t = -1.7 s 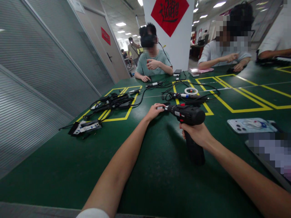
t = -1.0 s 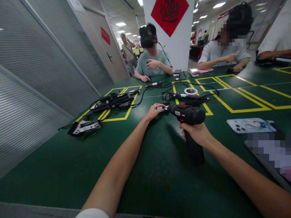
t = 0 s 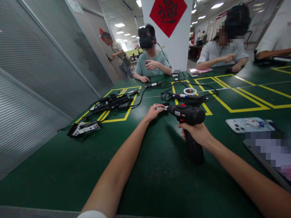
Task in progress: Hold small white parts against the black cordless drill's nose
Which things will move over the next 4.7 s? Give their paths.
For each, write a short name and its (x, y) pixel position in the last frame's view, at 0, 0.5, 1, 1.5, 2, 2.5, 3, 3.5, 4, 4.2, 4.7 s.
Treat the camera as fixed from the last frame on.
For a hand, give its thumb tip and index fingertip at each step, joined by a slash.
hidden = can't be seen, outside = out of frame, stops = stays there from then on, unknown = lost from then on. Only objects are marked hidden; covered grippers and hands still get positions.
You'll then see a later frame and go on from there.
right hand: (180, 126)/(179, 127) (184, 125)/(183, 125) (181, 128)/(180, 129) (181, 128)/(180, 129) (180, 128)/(179, 129) (180, 130)/(180, 132) (180, 130)/(181, 134) (180, 130)/(180, 133) (180, 129)/(179, 131) stops

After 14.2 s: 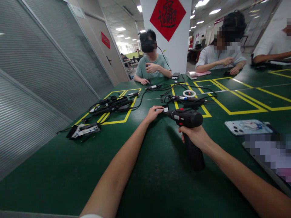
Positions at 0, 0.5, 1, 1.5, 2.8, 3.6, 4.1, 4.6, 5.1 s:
black cordless drill: (188, 129) (188, 129) (188, 129) (188, 129) (186, 136) (173, 144) (168, 146) (168, 149) (168, 149)
right hand: (180, 130)/(180, 132) (180, 130)/(180, 132) (180, 130)/(180, 132) (180, 130)/(180, 132) (177, 135)/(175, 132) (173, 151)/(172, 128) (161, 141)/(173, 124) (164, 110)/(167, 109) (165, 111)/(165, 101)

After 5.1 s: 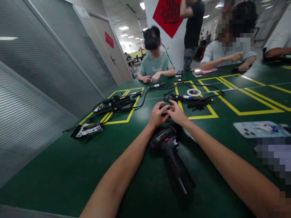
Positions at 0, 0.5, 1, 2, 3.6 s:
white plastic part: (166, 111) (169, 110) (169, 110) (172, 107) (174, 109)
black plastic bracket: (165, 108) (169, 113) (168, 113) (154, 112) (73, 166)
left hand: (168, 113)/(170, 106) (169, 116)/(169, 106) (167, 113)/(168, 108) (157, 116)/(152, 111) (163, 118)/(162, 107)
right hand: (168, 111)/(168, 101) (175, 107)/(170, 107) (174, 113)/(172, 108) (174, 109)/(172, 107) (174, 110)/(173, 109)

